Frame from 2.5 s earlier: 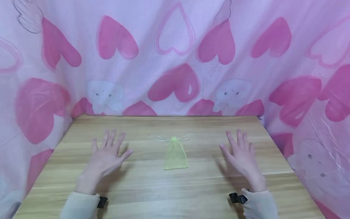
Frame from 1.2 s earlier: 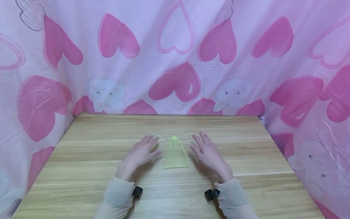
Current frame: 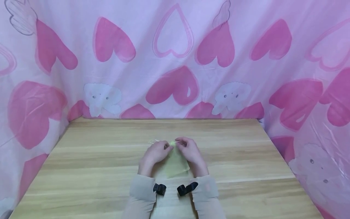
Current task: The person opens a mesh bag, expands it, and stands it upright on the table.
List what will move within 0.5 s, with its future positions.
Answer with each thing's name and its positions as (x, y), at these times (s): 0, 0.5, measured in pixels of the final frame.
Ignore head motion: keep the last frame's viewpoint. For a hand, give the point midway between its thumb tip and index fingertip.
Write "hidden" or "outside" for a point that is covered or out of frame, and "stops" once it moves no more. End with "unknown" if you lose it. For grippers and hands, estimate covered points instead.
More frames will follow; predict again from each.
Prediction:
left hand: (172, 149) (170, 140)

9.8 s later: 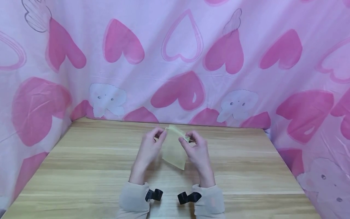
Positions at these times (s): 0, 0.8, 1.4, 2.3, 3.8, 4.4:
yellow mesh drawstring bag: (175, 148) (175, 141) (174, 141) (178, 137) (178, 150) (178, 152)
left hand: (167, 134) (173, 136) (175, 138) (176, 137) (171, 137) (173, 143)
right hand: (182, 139) (171, 144) (175, 140) (182, 136) (185, 141) (190, 134)

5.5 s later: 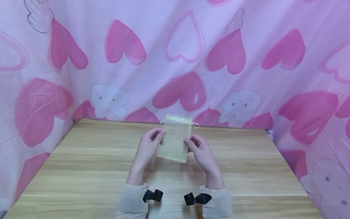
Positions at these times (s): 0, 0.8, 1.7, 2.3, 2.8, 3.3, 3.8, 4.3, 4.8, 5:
yellow mesh drawstring bag: (176, 139) (184, 138) (178, 146) (175, 145) (173, 142) (173, 139) (176, 142) (178, 144) (180, 149) (180, 148)
left hand: (166, 133) (172, 138) (169, 135) (167, 134) (175, 140) (175, 141) (179, 146) (180, 149) (179, 145) (179, 145)
right hand: (185, 142) (195, 136) (190, 134) (187, 141) (178, 146) (178, 142) (179, 141) (182, 144) (182, 146) (183, 146)

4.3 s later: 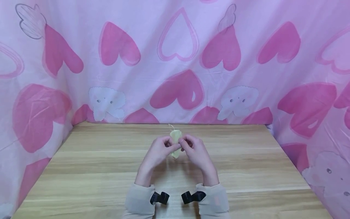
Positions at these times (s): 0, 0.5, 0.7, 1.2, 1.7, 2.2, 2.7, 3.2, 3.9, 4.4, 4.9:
yellow mesh drawstring bag: (176, 143) (178, 148) (178, 146) (176, 144) (178, 149) (177, 147) (177, 148) (176, 148) (178, 146) (179, 146) (180, 149)

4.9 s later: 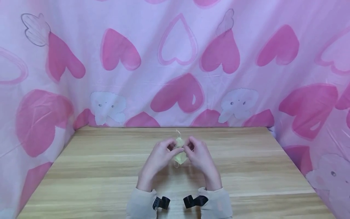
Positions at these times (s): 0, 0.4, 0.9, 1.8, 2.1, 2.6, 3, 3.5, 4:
yellow mesh drawstring bag: (180, 151) (179, 150) (180, 149) (184, 134) (184, 131) (180, 131) (179, 131) (183, 131) (182, 130)
left hand: (182, 150) (174, 147) (178, 146) (181, 147) (178, 145) (174, 144) (177, 143) stops

